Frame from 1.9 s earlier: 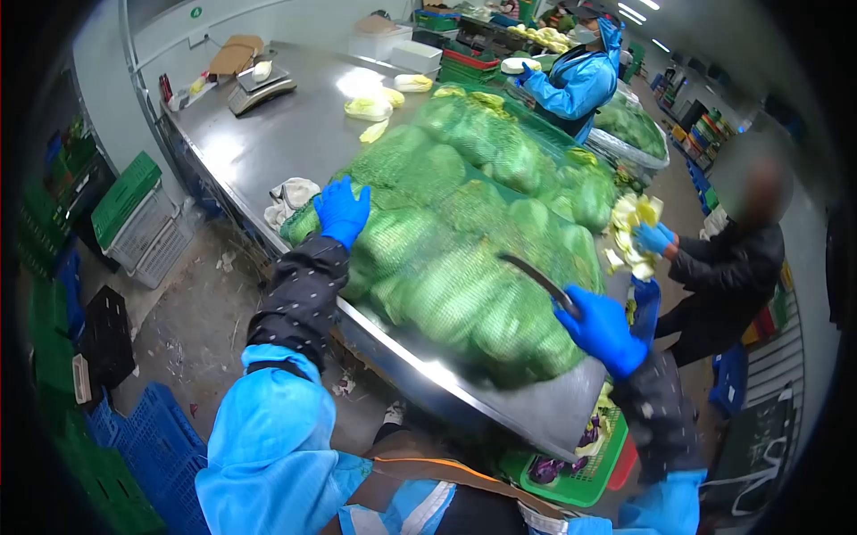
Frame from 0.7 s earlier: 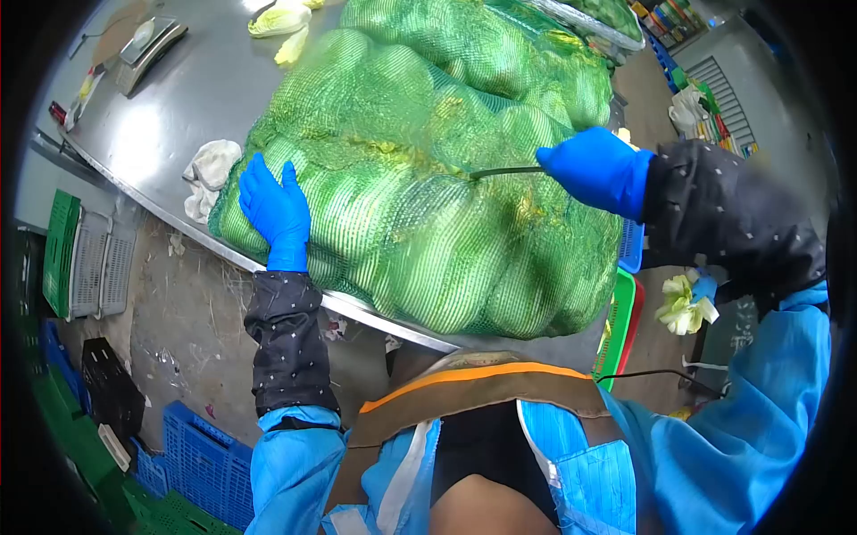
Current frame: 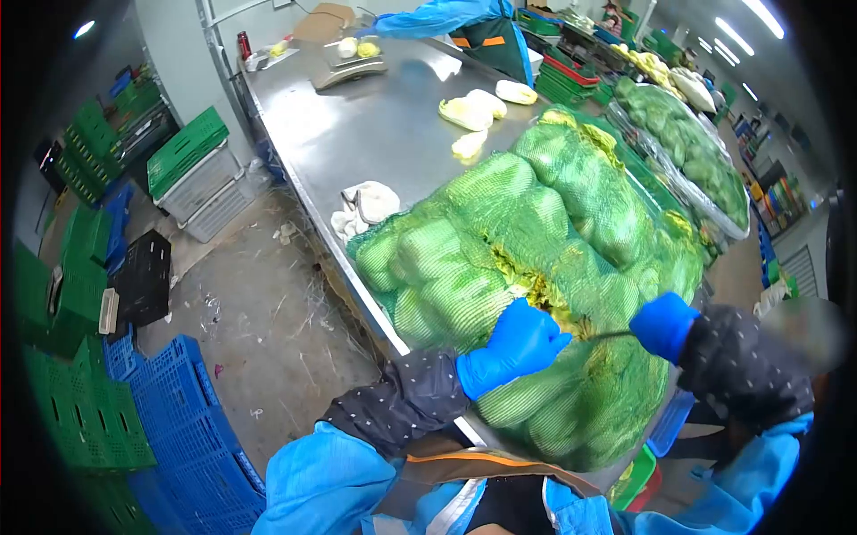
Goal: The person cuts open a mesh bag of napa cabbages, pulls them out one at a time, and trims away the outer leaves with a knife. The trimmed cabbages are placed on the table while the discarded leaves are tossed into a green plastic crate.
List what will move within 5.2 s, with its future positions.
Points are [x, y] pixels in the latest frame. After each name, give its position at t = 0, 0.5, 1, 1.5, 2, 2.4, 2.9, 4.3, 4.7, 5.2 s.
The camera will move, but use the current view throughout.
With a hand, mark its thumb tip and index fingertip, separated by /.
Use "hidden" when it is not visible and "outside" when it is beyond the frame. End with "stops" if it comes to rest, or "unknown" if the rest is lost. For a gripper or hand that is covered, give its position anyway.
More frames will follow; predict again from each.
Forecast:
curved knife: [616, 334] [663, 337] [650, 401] [661, 434] [671, 440] [668, 451] [602, 488] [587, 494] [603, 465] [622, 419]
green mesh bag of cabbages: [516, 294] [552, 319] [581, 353] [578, 358] [583, 383] [567, 378] [552, 367] [533, 347] [544, 348] [531, 323]
left hand: [570, 340]/[545, 346] [603, 393]/[584, 380] [594, 419]/[579, 417] [613, 485]/[604, 472] [613, 491]/[611, 486] [582, 494]/[579, 488] [550, 489]/[547, 484] [510, 465]/[517, 451] [569, 459]/[593, 428] [512, 366]/[515, 346]
right hand: [642, 335]/[645, 335] [693, 342]/[690, 340] [672, 410]/[673, 408] [674, 450]/[675, 447] [682, 453]/[683, 448] [676, 466]/[679, 462] [617, 502]/[619, 496] [592, 509]/[597, 501] [644, 432]/[665, 416] [633, 402]/[641, 396]

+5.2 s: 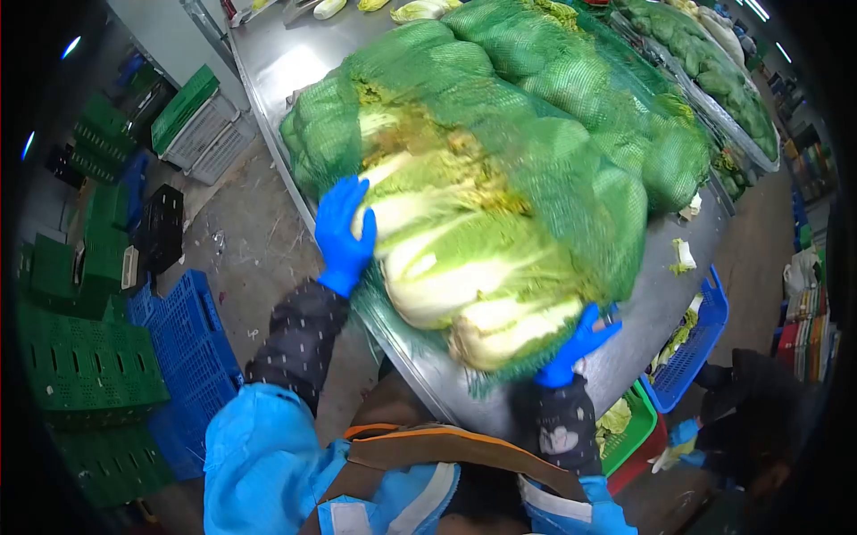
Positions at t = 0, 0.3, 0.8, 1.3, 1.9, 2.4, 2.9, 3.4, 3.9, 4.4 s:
curved knife: [571, 328] [583, 274] [547, 303] [558, 378] [609, 438] hidden hidden hidden [570, 468] [566, 442]
green mesh bag of cabbages: [469, 201] [453, 159] [440, 148] stops
napa cabbage: [469, 265] [469, 265] [424, 292] [323, 338] [584, 429] [564, 433] [578, 434] [569, 440] [580, 444] [596, 452]
bunch of outer cabbage leaves: hidden hidden hidden hidden hidden [614, 424] [630, 477] [625, 454] [600, 459] [600, 459]
left hand: [371, 212]/[366, 184] [437, 176]/[415, 126] [414, 269]/[401, 228] [313, 336]/[331, 295] [496, 432]/[520, 401] [528, 418]/[563, 372] [543, 428]/[584, 386] [535, 432]/[570, 398] [537, 432]/[574, 387] [542, 432]/[578, 393]
right hand: [592, 306]/[608, 302] [572, 277]/[594, 269] [518, 329]/[521, 307] [520, 403]/[520, 370] [597, 429]/[602, 428] [633, 427]/[631, 426] [640, 518]/[655, 516] [612, 405]/[621, 408] [561, 473]/[573, 461] [559, 448]/[567, 444]

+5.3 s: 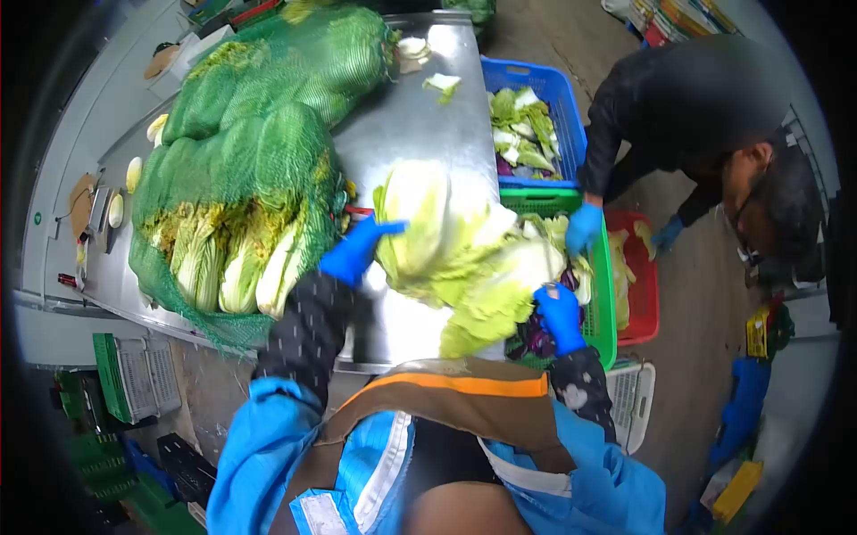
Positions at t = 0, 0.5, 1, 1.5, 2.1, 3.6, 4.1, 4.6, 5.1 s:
curved knife: [550, 281] [496, 269] [509, 274] [392, 218] hidden [354, 267] [495, 242] [514, 306] [443, 299]
napa cabbage: [415, 221] [460, 298] [443, 281] [323, 278] [173, 279] hidden hidden hidden hidden
napa cabbage: [285, 265] [285, 265] [285, 265] [285, 265] [285, 265] [321, 264] [243, 332] [350, 263] [381, 303]
bunch of outer cabbage leaves: [498, 281] [480, 239] [480, 239] [480, 239] [480, 239] [480, 239] [512, 243] [522, 263] [522, 263]
left hand: [407, 225]/[412, 207] [467, 297]/[460, 247] [444, 304]/[428, 254] [270, 263]/[279, 224] [145, 307]/[154, 259] [336, 284]/[293, 260] [251, 420]/[251, 376] [386, 323]/[386, 285] [375, 338]/[380, 307]
right hand: [539, 291]/[537, 286] [473, 297]/[478, 266] [494, 296]/[501, 267] [378, 308]/[365, 220] [199, 264]/[194, 248] [334, 292]/[341, 278] [483, 253]/[487, 231] [498, 336]/[502, 308] [426, 306]/[435, 290]

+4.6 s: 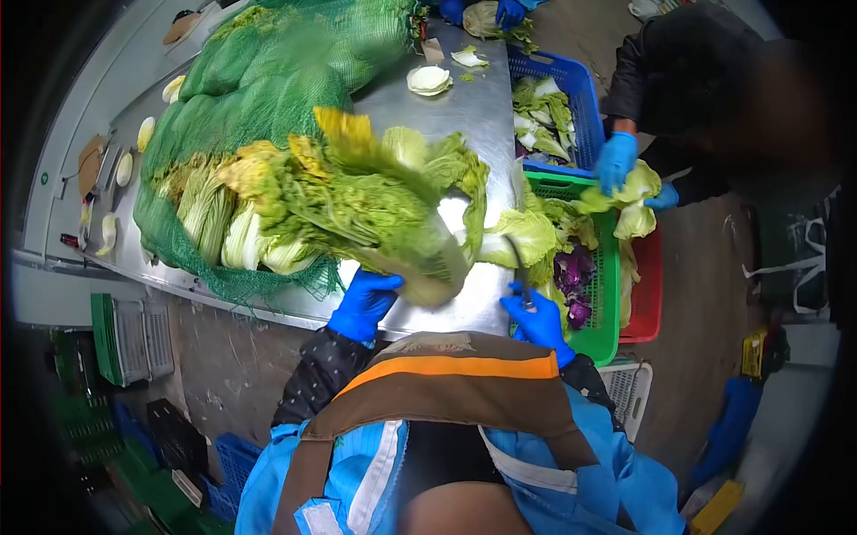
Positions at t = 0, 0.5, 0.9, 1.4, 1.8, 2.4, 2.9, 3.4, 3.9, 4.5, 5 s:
curved knife: [524, 281] [454, 262] [473, 265] [492, 268] [486, 278] [487, 271] [531, 260] [491, 241] [487, 243] [495, 220] [526, 234]
napa cabbage: [362, 221] [391, 258] [413, 267] [425, 257] [425, 262] [413, 241] [405, 241] [458, 278] [445, 262] [443, 252] [433, 171]
bunch of outer cabbage leaves: hidden [458, 190] [450, 176] [455, 173] [455, 173] [455, 173] [492, 221] [479, 202] [479, 202] [479, 202] hidden
left hand: [393, 282]/[397, 245] [382, 292]/[391, 259] [435, 293]/[410, 250] [441, 292]/[413, 243] [440, 292]/[414, 245] [416, 227]/[395, 175] [401, 273]/[397, 207] [457, 256]/[456, 230] [425, 230]/[432, 219] [421, 224]/[408, 195] [454, 180]/[422, 125]
right hand: [505, 309]/[510, 282] [436, 268]/[447, 252] [478, 208]/[494, 183] [491, 301]/[492, 291] [486, 288]/[492, 279] [487, 284]/[493, 274] [525, 265]/[526, 266] [466, 265]/[472, 247] [460, 262]/[478, 241] [471, 235]/[475, 220] [504, 237]/[514, 209]

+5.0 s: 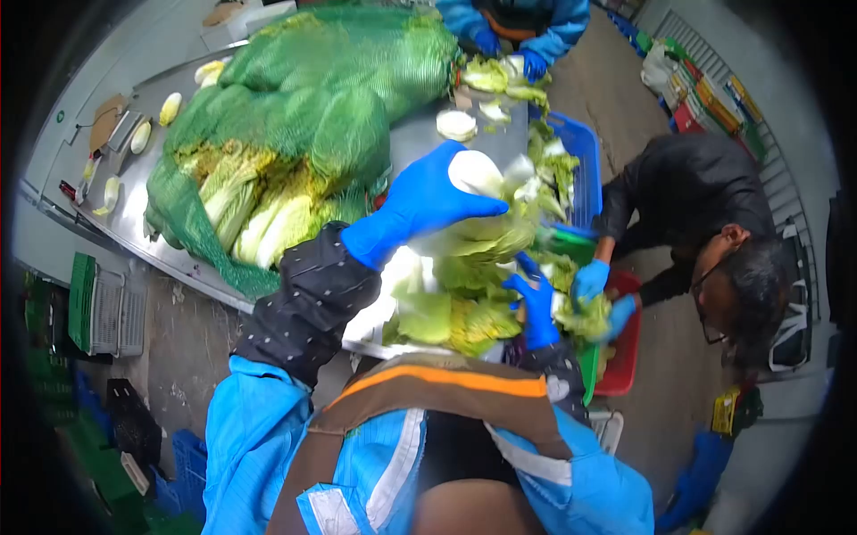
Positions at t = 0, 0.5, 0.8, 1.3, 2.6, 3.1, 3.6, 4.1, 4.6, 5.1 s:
curved knife: [530, 277] [519, 211] [496, 229] [557, 194] [294, 188] [251, 206] [292, 217] [487, 224] [557, 278] [573, 265]
napa cabbage: [479, 207] [446, 223] [436, 216] [428, 227] [131, 178] stops
napa cabbage: [230, 194] [230, 194] [230, 194] [230, 194] [230, 194] [217, 205] [239, 219] [389, 232] [446, 254] [465, 266]
left hand: [495, 218]/[471, 168] [460, 215]/[448, 182] [459, 241]/[446, 182] [429, 217]/[425, 186] [181, 169]/[187, 154] [182, 226]/[185, 216] [197, 227]/[219, 227] [414, 314]/[413, 302] [431, 260]/[437, 197] [527, 174]/[533, 160]
right hand: [511, 276]/[522, 254] [500, 250]/[502, 243] [478, 251]/[491, 220] [537, 201]/[541, 197] [274, 210]/[274, 209] [233, 215]/[245, 213] [277, 226]/[278, 230] [464, 226]/[461, 205] [526, 286]/[533, 271] [526, 280]/[531, 258]

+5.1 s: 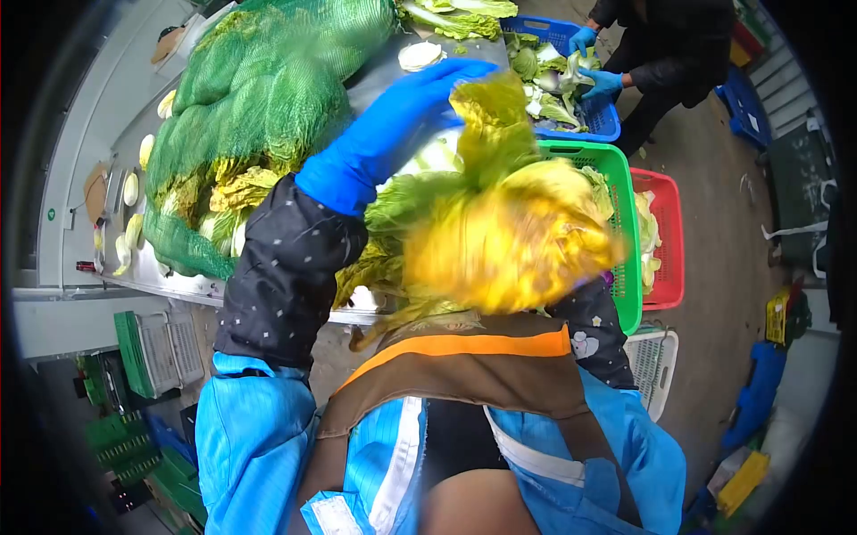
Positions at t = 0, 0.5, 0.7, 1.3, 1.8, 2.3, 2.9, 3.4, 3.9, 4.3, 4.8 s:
curved knife: [587, 180] [601, 165] [553, 158] [534, 232] [528, 226] [520, 233] [603, 194] [497, 209] [485, 188] [534, 162] hidden
napa cabbage: [435, 221] [444, 228] [466, 205] [477, 215] [480, 214] [460, 219] [416, 171] [474, 265] [405, 229] [350, 135] [419, 157]
left hand: [466, 89]/[479, 68] [445, 248]/[413, 198] [472, 214]/[453, 161] [471, 238]/[442, 183] [478, 239]/[450, 186] [462, 215]/[447, 176] [404, 187]/[403, 155] [428, 240]/[433, 225] [402, 250]/[388, 186] [284, 207]/[321, 177] [357, 214]/[358, 195]
right hand: [529, 212]/[530, 184] [577, 180]/[589, 173] [553, 185]/[559, 167] [531, 242]/[535, 232] [527, 232]/[531, 224] [525, 251]/[525, 246] [584, 222]/[588, 206] [491, 234]/[479, 226] [479, 211]/[477, 185] [476, 201]/[486, 135] [453, 188]/[427, 166]

